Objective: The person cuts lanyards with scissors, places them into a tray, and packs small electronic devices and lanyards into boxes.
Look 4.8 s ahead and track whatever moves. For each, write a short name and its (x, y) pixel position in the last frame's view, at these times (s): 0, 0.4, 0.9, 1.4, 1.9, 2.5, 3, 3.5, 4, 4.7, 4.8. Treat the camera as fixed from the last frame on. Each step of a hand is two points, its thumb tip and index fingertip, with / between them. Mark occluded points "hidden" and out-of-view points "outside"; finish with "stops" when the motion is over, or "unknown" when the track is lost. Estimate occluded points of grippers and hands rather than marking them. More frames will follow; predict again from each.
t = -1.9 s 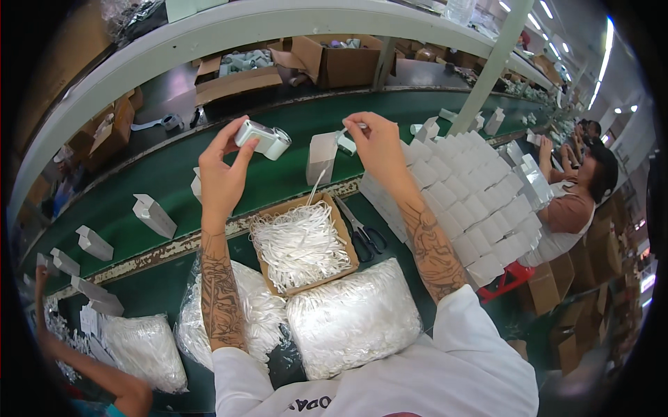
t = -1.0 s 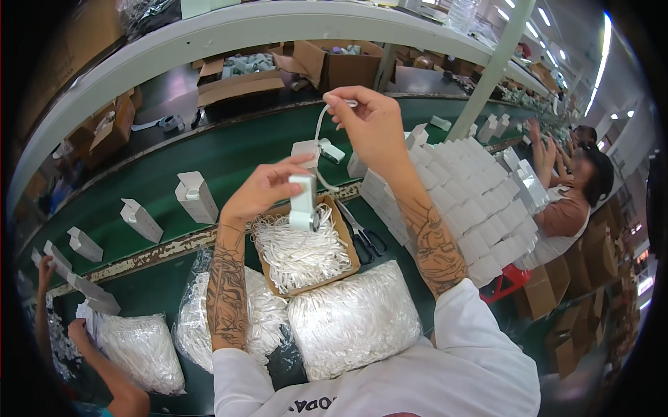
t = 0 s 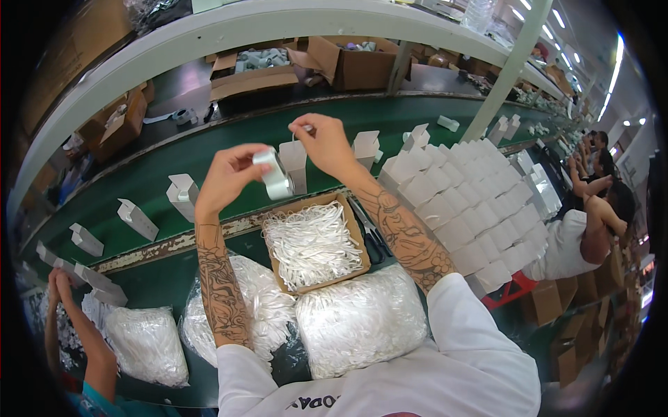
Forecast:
mint green mini fan: (272, 173) (276, 151) hidden hidden hidden hidden hidden hidden hidden hidden hidden
mint green mini fan: (328, 152) (328, 152) (328, 152) (328, 152) (312, 145) (294, 136) (271, 136) (284, 151) hidden hidden hidden
small white carton: (294, 167) (294, 167) (288, 164) (289, 178) (228, 192) stops
small white carton: (365, 149) (365, 149) (365, 149) (365, 149) (365, 149) (365, 149) (365, 149) (365, 149) (232, 171) (196, 173) (196, 173)
white lanyard: hidden hidden hidden hidden hidden (344, 196) (295, 147) hidden hidden hidden hidden
left hand: (272, 170)/(275, 155) (278, 150)/(270, 137) (266, 171)/(260, 161) (245, 152)/(233, 150) (267, 155)/(280, 137) (285, 145)/(273, 128) (267, 130)/(243, 117) (289, 152)/(269, 135) (238, 169)/(228, 166) (274, 185)/(288, 160) (274, 183)/(288, 157)
right hand: (293, 128)/(294, 127) (313, 185)/(309, 179) (318, 261)/(317, 255) (304, 232)/(299, 226) (296, 221)/(284, 212) (349, 200)/(349, 193) (305, 151)/(303, 145) (320, 182)/(318, 166) (337, 278)/(336, 269) (324, 243)/(327, 240) (327, 243)/(329, 240)

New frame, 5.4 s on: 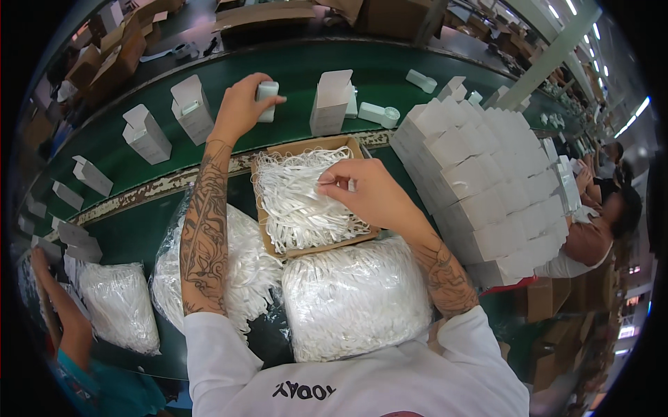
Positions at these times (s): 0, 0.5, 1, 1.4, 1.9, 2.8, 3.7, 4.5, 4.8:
mint green mini fan: (267, 100) (239, 65) (287, 81) hidden hidden hidden hidden hidden hidden
mint green mini fan: (351, 102) (351, 102) (351, 102) (351, 102) (351, 102) (351, 102) (351, 102) (351, 102) (248, 113)
small white carton: (331, 103) (331, 103) (331, 103) (278, 100) (238, 91) (191, 103) (182, 117) (141, 131) (141, 131)
white lanyard: (318, 188) (348, 65) hidden hidden hidden hidden hidden hidden hidden
white lanyard: hidden hidden hidden hidden hidden (344, 170) (342, 182) (394, 54) hidden
left hand: (278, 102)/(271, 83) (266, 53)/(250, 43) (307, 89)/(292, 67) (292, 107)/(290, 89) (252, 94)/(248, 84) (271, 108)/(256, 85) (188, 96)/(177, 81) (215, 83)/(211, 72) (244, 117)/(228, 106)
right hand: (321, 193)/(324, 186) (342, 61)/(345, 55) (337, 151)/(335, 127) (319, 217)/(320, 207) (322, 194)/(321, 187) (335, 177)/(331, 166) (335, 187)/(329, 178) (402, 46)/(401, 44) (375, 74)/(382, 58)

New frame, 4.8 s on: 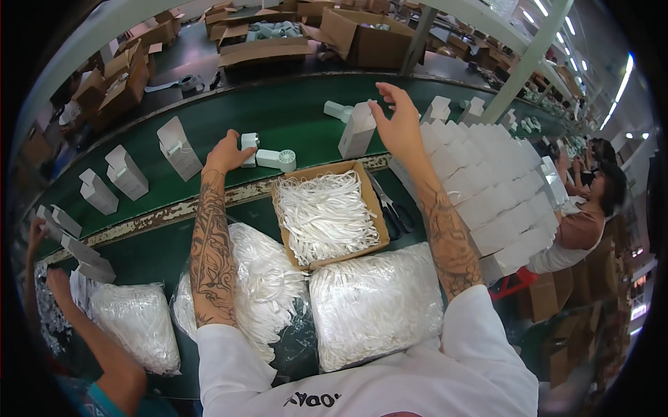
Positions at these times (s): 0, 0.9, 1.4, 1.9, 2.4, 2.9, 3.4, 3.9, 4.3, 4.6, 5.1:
mint green mini fan: (248, 148) (358, 101) hidden hidden hidden hidden hidden hidden hidden hidden hidden
mint green mini fan: (276, 160) (276, 160) (276, 160) (276, 160) (276, 160) (229, 155) (383, 97) hidden hidden hidden hidden
mint green mini fan: (338, 111) (338, 111) (338, 111) (338, 111) (338, 111) (338, 111) (338, 111) (338, 111) (338, 111) (338, 111) (239, 130)
small white carton: (357, 130) (357, 130) (321, 112) (228, 128) (165, 146) stops
small white carton: (436, 111) (436, 111) (436, 111) (436, 111) (436, 111) (436, 111) (436, 111) (387, 120) (286, 103) (222, 126) (203, 130)
white lanyard: hidden hidden hidden (355, 163) (401, 71) hidden hidden hidden hidden hidden hidden
left hand: (253, 149)/(237, 138) (341, 110)/(342, 90) (303, 127)/(302, 110) (221, 126)/(214, 111) (231, 170)/(227, 149) (229, 159)/(217, 155) (356, 104)/(362, 83) (364, 134)/(368, 120) (240, 116)/(245, 98) (198, 141)/(199, 129) (220, 137)/(229, 118)
right hand: (375, 105)/(379, 91) (328, 234)/(325, 225) (331, 235)/(331, 230) (366, 171)/(361, 164) (407, 77)/(408, 75) (400, 86)/(406, 74) (327, 272)/(324, 265) (324, 281)/(317, 269) (353, 222)/(350, 213) (319, 199)/(314, 189) (351, 173)/(348, 167)

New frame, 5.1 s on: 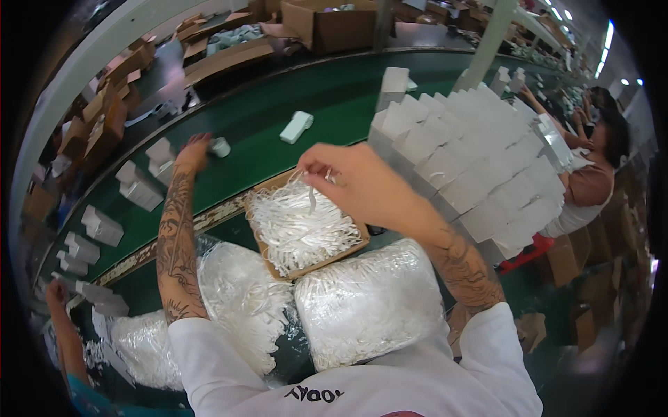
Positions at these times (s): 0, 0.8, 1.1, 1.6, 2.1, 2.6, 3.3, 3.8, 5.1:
mint green mini fan: (217, 147) (261, 101) (353, 64) hidden hidden hidden hidden hidden hidden
mint green mini fan: (296, 127) (296, 127) (296, 127) (296, 127) (296, 127) (272, 138) (277, 138) (582, 180) hidden
small white carton: (394, 85) (394, 85) (394, 85) (372, 92) (233, 116) (230, 153) stops
small white carton: hidden hidden hidden hidden hidden hidden (468, 213) (468, 213) (470, 245)
left hand: (208, 153)/(213, 133) (261, 104)/(255, 87) (363, 65)/(357, 43) (366, 112)/(370, 97) (221, 134)/(217, 118) (252, 145)/(246, 131) (238, 147)/(234, 138) (377, 157)/(386, 126) (470, 266)/(472, 246)
right hand: (315, 178)/(312, 172) (398, 46)/(400, 35) (365, 282)/(361, 264) (356, 329)/(353, 322) (360, 331)/(355, 325) (356, 320)/(351, 310) (309, 226)/(313, 219) (303, 233)/(310, 217) (303, 227)/(311, 223)

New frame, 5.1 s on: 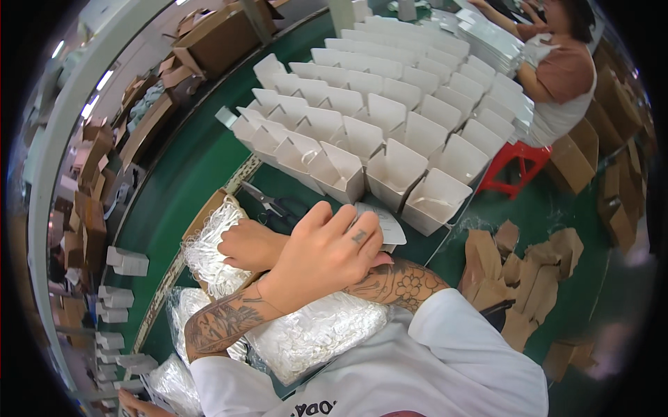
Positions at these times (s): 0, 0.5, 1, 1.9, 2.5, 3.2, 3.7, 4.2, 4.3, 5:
mint green mini fan: (227, 117) (227, 117) (227, 117) (227, 117) (227, 117) (227, 117) (227, 117) (173, 184) (167, 193) (142, 176)
small white carton: (380, 227) (162, 225) (154, 238) (136, 248) (113, 281) stops
white lanyard: hidden hidden hidden (228, 239) (183, 208) hidden hidden hidden hidden hidden
left hand: (381, 257)/(367, 237) (152, 210)/(130, 222) (133, 215)/(136, 219) (129, 236)/(118, 242) (209, 224)/(200, 205) (192, 227)/(188, 215) (182, 194)/(163, 168) (204, 185)/(188, 166) (197, 192)/(184, 178) (172, 170)/(164, 162)
right hand: (229, 262)/(236, 254) (241, 260)/(243, 255) (242, 260)/(246, 255) (229, 250)/(219, 238) (177, 190)/(173, 182) (190, 173)/(183, 159) (245, 253)/(243, 248) (243, 258)/(245, 255) stops

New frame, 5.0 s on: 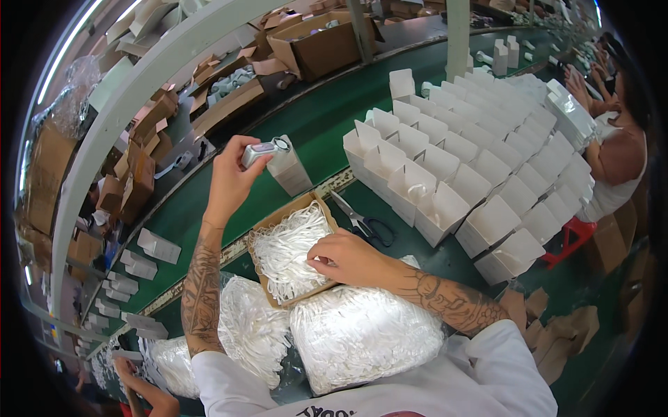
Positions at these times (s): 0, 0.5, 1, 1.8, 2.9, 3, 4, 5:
mint green mini fan: (330, 144) (330, 144) (330, 144) (330, 144) (330, 144) (330, 144) (301, 166) (304, 150)
small white carton: (289, 169) (277, 171) (246, 175) (205, 201) stops
white lanyard: hidden hidden hidden hidden (277, 200) (275, 192) (321, 131) hidden
left hand: (266, 156)/(257, 145) (265, 172)/(265, 153) (246, 189)/(242, 171) (425, 415)/(457, 397) (272, 207)/(274, 206) (260, 193)/(265, 191) (299, 154)/(286, 145) (322, 159)/(304, 145)
right hand: (312, 266)/(315, 263) (313, 267)/(316, 265) (319, 268)/(319, 262) (329, 252)/(329, 248) (399, 339)/(393, 327) (403, 338)/(397, 327) (404, 336)/(400, 326) (405, 333)/(399, 325)

